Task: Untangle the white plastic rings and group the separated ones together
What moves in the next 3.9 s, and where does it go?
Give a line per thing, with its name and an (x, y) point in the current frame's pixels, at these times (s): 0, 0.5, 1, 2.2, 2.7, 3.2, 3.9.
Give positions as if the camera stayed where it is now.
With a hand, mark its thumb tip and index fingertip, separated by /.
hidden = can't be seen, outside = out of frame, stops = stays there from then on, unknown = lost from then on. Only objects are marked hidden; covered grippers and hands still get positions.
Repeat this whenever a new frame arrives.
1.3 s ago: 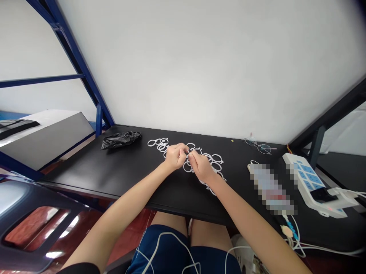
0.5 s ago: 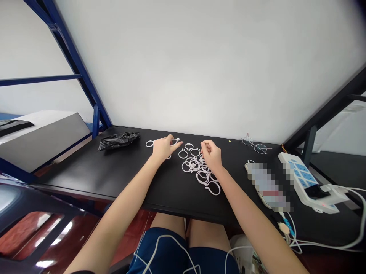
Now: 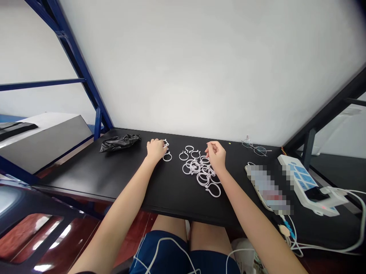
white plastic ring: (184, 156) (184, 156) (184, 156) (185, 154) (191, 151) stops
left hand: (165, 145)/(163, 146) (168, 146)/(162, 147) (176, 144)/(176, 145) (186, 148)/(188, 150) (191, 151)/(195, 152) (189, 151)/(192, 148) (193, 156)/(196, 149)
right hand: (208, 143)/(207, 146) (208, 144)/(207, 146) (206, 145)/(205, 147) (201, 147)/(200, 149) (194, 153)/(192, 151) (193, 153)/(192, 149) (191, 154)/(192, 156)

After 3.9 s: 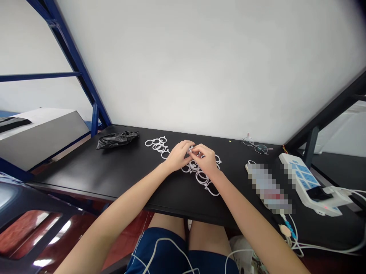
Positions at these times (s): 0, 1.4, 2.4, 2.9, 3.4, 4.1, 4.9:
left hand: (192, 154)/(196, 146) (189, 151)/(188, 148) (190, 153)/(189, 147) (188, 151)/(191, 143) (191, 154)/(191, 145) stops

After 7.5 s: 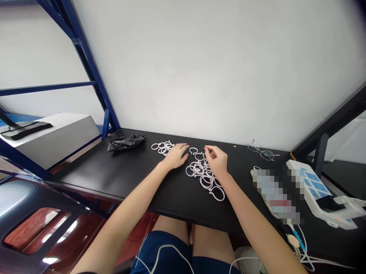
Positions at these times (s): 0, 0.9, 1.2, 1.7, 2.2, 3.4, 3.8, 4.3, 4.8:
left hand: (188, 154)/(190, 147) (189, 155)/(188, 156) (189, 155)/(188, 158) (189, 157)/(190, 156) (193, 156)/(193, 157) (194, 157)/(195, 157) (194, 157)/(196, 157) (194, 160)/(198, 150) (194, 158)/(197, 149)
right hand: (207, 149)/(204, 148) (200, 158)/(198, 155) (201, 160)/(197, 158) (201, 159)/(198, 157) (196, 158)/(195, 155) (196, 157)/(193, 157) (197, 159)/(195, 157) (199, 157)/(196, 157) (199, 157)/(197, 155)

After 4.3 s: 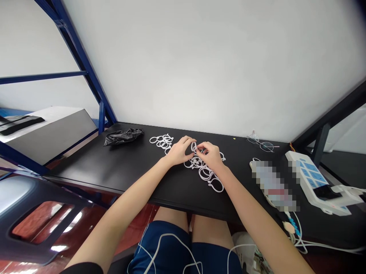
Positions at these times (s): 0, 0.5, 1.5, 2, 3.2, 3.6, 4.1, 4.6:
left hand: (194, 153)/(197, 142) (193, 151)/(196, 142) (197, 153)/(198, 144) (196, 152)/(200, 144) (193, 153)/(195, 147) (193, 153)/(195, 147) stops

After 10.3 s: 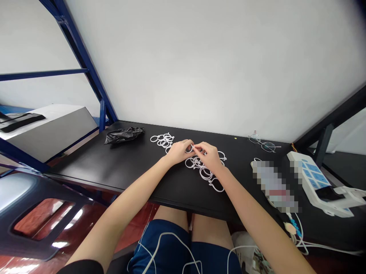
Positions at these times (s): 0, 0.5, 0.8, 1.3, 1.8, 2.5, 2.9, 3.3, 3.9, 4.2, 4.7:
white plastic ring: (190, 148) (191, 144) (181, 144) (180, 144) (180, 145) (179, 145) (178, 146) (178, 146) (178, 146) hidden hidden
white plastic ring: (190, 163) (190, 163) (190, 163) (192, 163) (193, 162) (193, 153) (198, 146) (200, 145) (198, 147) (198, 147) (194, 150)
left hand: (196, 152)/(193, 148) (195, 147)/(194, 139) (186, 146)/(181, 144) (184, 146)/(179, 145) (184, 145)/(182, 143) (190, 143)/(192, 142) (194, 151)/(198, 147) (200, 154)/(200, 154) (199, 149)/(196, 147) (198, 144)/(196, 143) (197, 146)/(194, 144)
right hand: (195, 149)/(192, 149) (198, 146)/(197, 144) (189, 160)/(192, 158) (191, 159)/(192, 161) (190, 159)/(191, 158) (190, 157)/(192, 150) (196, 145)/(199, 141) (201, 140)/(203, 143) (197, 145)/(196, 147) (196, 147)/(195, 146) (198, 155)/(195, 145)

